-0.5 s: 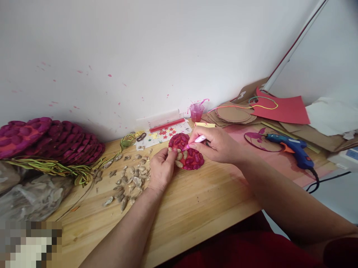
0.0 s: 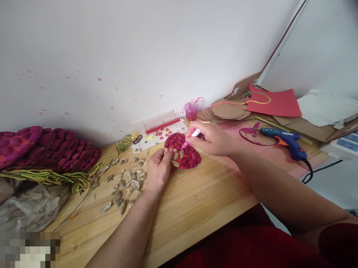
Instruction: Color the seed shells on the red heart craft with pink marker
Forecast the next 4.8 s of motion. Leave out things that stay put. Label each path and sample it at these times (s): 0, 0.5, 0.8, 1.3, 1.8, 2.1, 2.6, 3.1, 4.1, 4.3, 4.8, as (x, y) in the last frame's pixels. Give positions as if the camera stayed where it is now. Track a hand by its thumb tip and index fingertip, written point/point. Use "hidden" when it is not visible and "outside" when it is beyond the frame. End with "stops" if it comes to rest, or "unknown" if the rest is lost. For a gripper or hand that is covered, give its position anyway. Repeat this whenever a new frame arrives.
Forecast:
pink marker: (191, 138) (192, 138) (192, 137) (192, 137) (188, 139) (186, 139) (186, 141) (188, 141) (204, 94) (196, 96) (190, 103)
right hand: (188, 139)/(190, 139) (187, 138)/(190, 139) (189, 136)/(191, 136) (188, 136)/(190, 136) (186, 139)/(187, 140) (184, 140)/(185, 141) (183, 142)/(185, 144) (184, 142)/(186, 143) (203, 89)/(202, 94) (193, 97)/(195, 97) (188, 106)/(192, 105)

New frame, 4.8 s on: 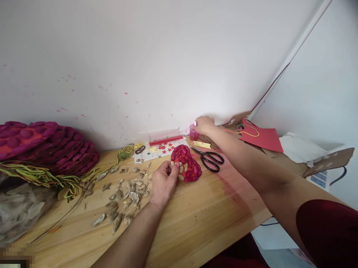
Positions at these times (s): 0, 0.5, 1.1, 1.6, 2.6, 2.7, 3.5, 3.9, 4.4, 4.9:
pink marker: (195, 125) (210, 126) (198, 158) (198, 158) (199, 159) stops
right hand: (192, 127)/(196, 127) (208, 121)/(209, 126) (195, 156)/(197, 156) (195, 157)/(197, 158) (197, 158)/(199, 159) (197, 158)/(199, 159) (196, 159)/(198, 160) stops

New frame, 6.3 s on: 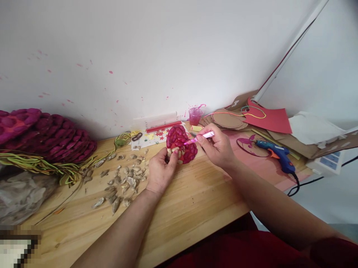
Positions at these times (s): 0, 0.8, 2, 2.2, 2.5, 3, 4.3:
pink marker: (199, 138) (198, 140) (194, 145) (194, 144) (194, 142) (193, 145) (193, 146)
right hand: (197, 137)/(199, 138) (196, 139)/(199, 141) (192, 144)/(195, 146) (192, 144)/(194, 145) (193, 142)/(194, 143) (191, 145)/(193, 146) (190, 146)/(193, 148)

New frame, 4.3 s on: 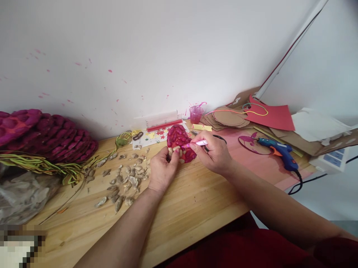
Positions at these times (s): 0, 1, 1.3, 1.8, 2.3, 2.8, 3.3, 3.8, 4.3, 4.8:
right hand: (191, 145)/(194, 147) (194, 141)/(198, 143) (196, 139)/(199, 141) (195, 139)/(199, 142) (196, 138)/(199, 141) (196, 137)/(200, 140) (195, 139)/(200, 142) (194, 140)/(199, 143) (194, 141)/(199, 143) (193, 143)/(197, 145)

